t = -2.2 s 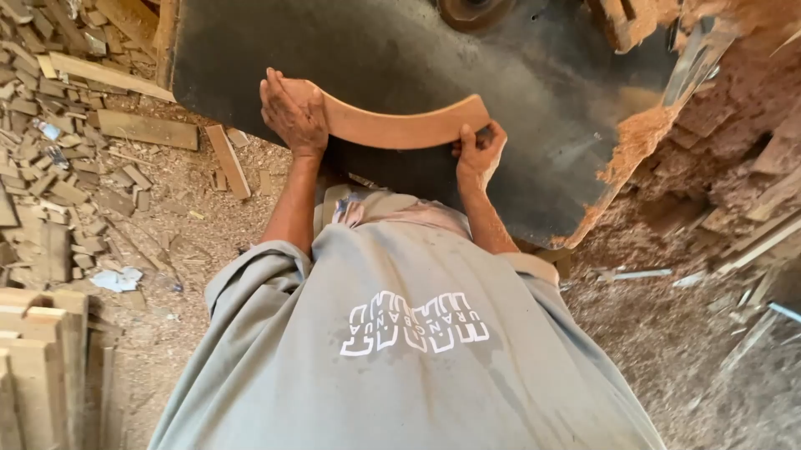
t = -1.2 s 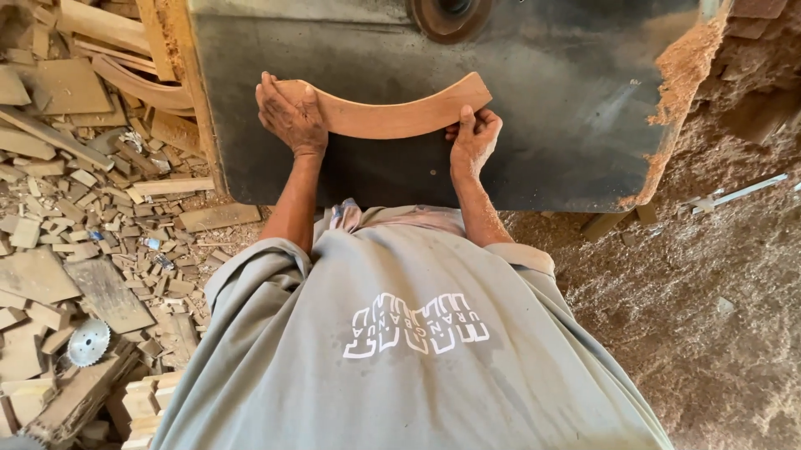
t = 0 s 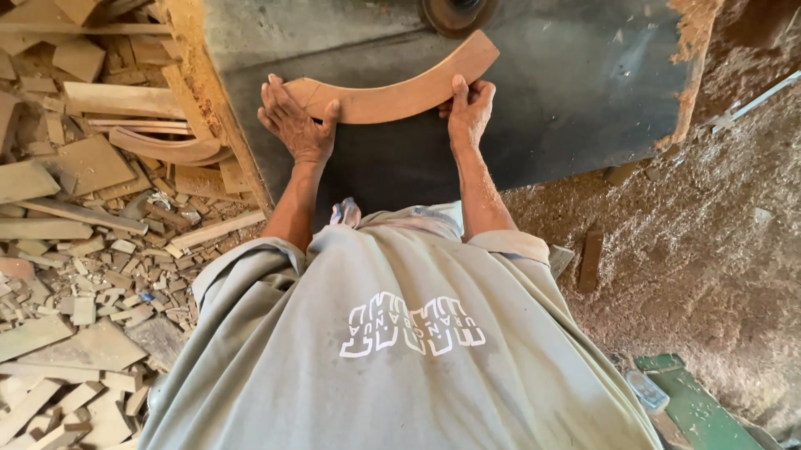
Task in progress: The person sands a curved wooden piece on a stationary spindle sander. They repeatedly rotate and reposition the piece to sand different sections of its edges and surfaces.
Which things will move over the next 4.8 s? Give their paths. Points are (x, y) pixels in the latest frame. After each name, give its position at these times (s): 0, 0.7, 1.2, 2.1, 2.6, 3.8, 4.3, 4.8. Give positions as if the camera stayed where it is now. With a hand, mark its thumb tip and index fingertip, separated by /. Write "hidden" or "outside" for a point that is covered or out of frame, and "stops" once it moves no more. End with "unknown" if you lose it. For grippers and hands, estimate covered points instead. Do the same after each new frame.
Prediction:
curved wooden piece: (390, 103) (394, 111) (401, 173) (555, 161) (546, 173) (529, 177) (562, 118) (565, 79)
left hand: (337, 102)/(273, 78) (335, 116)/(271, 101) (329, 164)/(293, 168) (486, 189)/(464, 184) (468, 174)/(441, 164) (460, 170)/(431, 169) (486, 103)/(459, 109) (492, 73)/(460, 74)
right hand: (460, 74)/(468, 88) (456, 79)/(465, 89) (459, 154)/(468, 158) (624, 145)/(657, 128) (625, 142)/(645, 123) (554, 204)/(566, 160) (609, 136)/(626, 92) (602, 88)/(623, 43)

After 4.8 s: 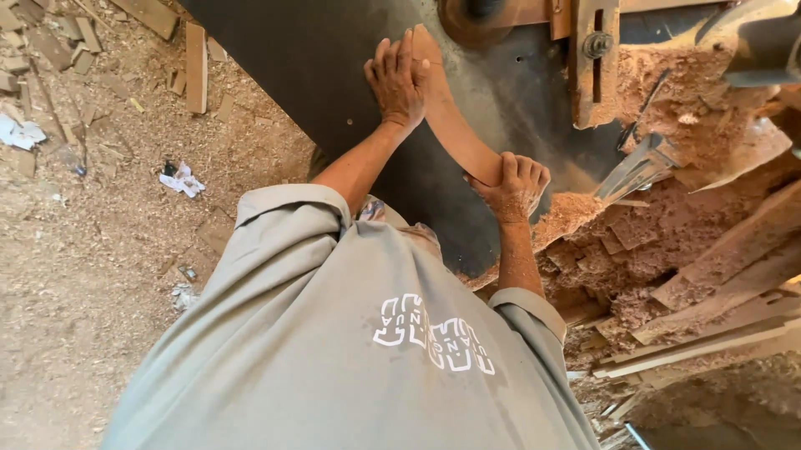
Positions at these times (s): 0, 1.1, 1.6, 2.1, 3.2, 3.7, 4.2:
curved wooden piece: (456, 135) (458, 114) (459, 112) (458, 107) (460, 102) stops
left hand: (426, 62)/(408, 32) (430, 40)/(415, 20) (431, 34)/(415, 16) (432, 31)/(417, 11) (433, 23)/(419, 8) (433, 21)/(419, 8) (433, 15)/outside
right hand: (466, 173)/(504, 159) (473, 158)/(509, 144) (475, 154)/(510, 142) (477, 150)/(510, 138) (478, 150)/(514, 132) stops

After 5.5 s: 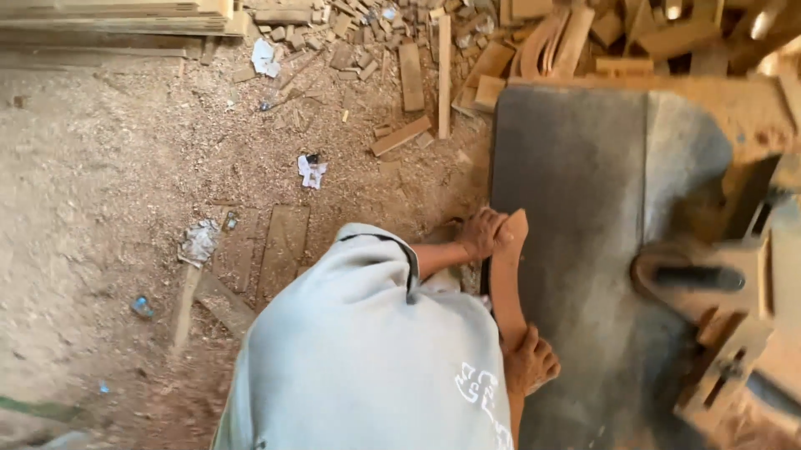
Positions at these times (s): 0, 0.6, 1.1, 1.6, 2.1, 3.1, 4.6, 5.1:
curved wooden piece: (504, 288) (523, 306) (524, 298) (556, 280) (581, 269) (615, 219) (636, 210) (634, 199)
left hand: (504, 218)/(498, 231) (510, 290)/(526, 267) (505, 289)/(547, 288) (540, 267)/(539, 259) (548, 266)/(574, 234) (565, 196)/(584, 164) (583, 182)/(603, 149) (575, 176)/(594, 144)
right hand: (500, 337)/(532, 325) (523, 375)/(557, 403) (507, 358)/(534, 382) (531, 324)/(564, 337) (566, 305)/(593, 308) (631, 257)/(628, 253) (646, 244)/(651, 234) (651, 231)/(652, 226)

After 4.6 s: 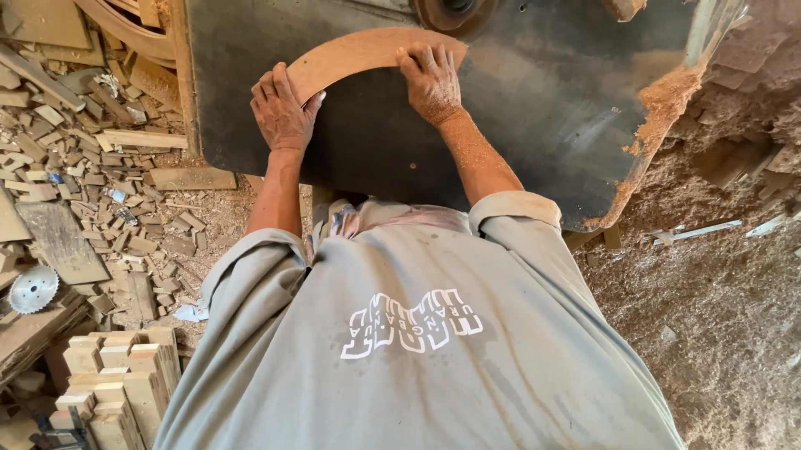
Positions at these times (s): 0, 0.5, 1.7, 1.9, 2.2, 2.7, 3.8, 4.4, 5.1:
curved wooden piece: (368, 48) (353, 48) (309, 184) (325, 197) (353, 216) (436, 189) (510, 145) (511, 114) (505, 100)
left hand: (322, 88)/(280, 65) (315, 93)/(272, 73) (352, 228)/(362, 228) (367, 226)/(381, 227) (407, 223)/(416, 222) (416, 242)/(423, 236) (461, 121)/(447, 125) (459, 88)/(445, 98) (455, 72)/(438, 82)
right hand: (413, 60)/(400, 53) (397, 55)/(389, 55) (575, 184)/(594, 168) (490, 205)/(508, 185) (412, 280)/(414, 245) (537, 194)/(544, 176) (545, 177)/(569, 140) (550, 136)/(578, 102) (545, 123)/(575, 88)

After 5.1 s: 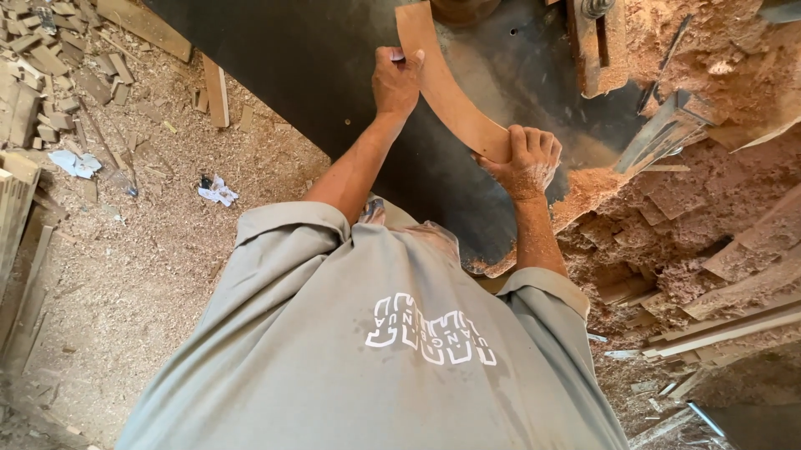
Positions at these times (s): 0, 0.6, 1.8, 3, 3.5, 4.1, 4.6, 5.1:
curved wooden piece: (452, 108) (452, 101) (456, 96) (426, 44) (470, 70) (468, 69) (445, 53) (430, 33)
left hand: (419, 52)/(404, 55) (420, 46)/(405, 50) (420, 40)/(402, 40) outside/(374, 8) outside/(406, 10) outside outside outside
right hand: (476, 151)/(513, 133) (477, 147)/(514, 127) (485, 140)/(519, 115) (475, 82)/(469, 72) (482, 106)/(495, 87) (489, 112)/(489, 90) (464, 91)/(470, 73) (453, 79)/(459, 61)

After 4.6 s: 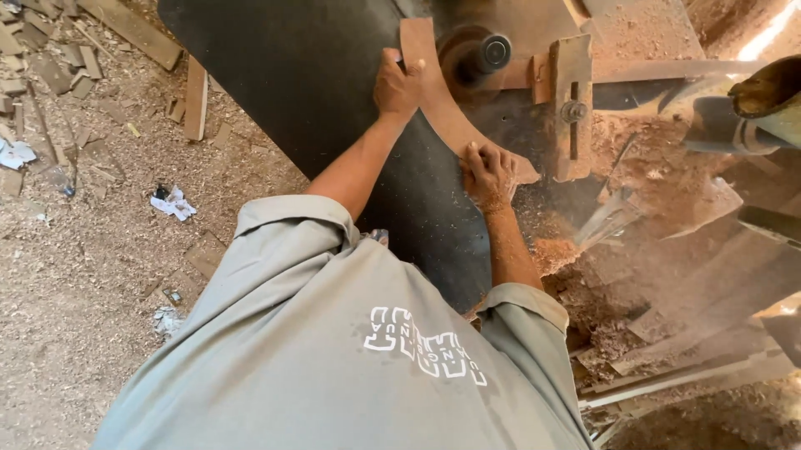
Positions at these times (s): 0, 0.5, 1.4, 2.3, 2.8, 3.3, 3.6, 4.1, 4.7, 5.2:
curved wooden piece: (448, 121) (438, 102) (423, 68) (408, 17) outside outside outside (285, 36) (407, 273) (287, 442)
left hand: (419, 58)/(401, 62) (415, 44)/(398, 46) outside outside outside outside outside outside (349, 215)/(352, 193) (394, 279)/(424, 264)
right hand: (463, 158)/(471, 143) (454, 146)/(463, 132) (429, 116)/(439, 100) (403, 64)/(417, 51) (391, 40)/(407, 24) (381, 25)/(397, 12) (352, 17)/outside (302, 101)/(331, 69) (379, 305)/(405, 311) (338, 372)/(331, 383)

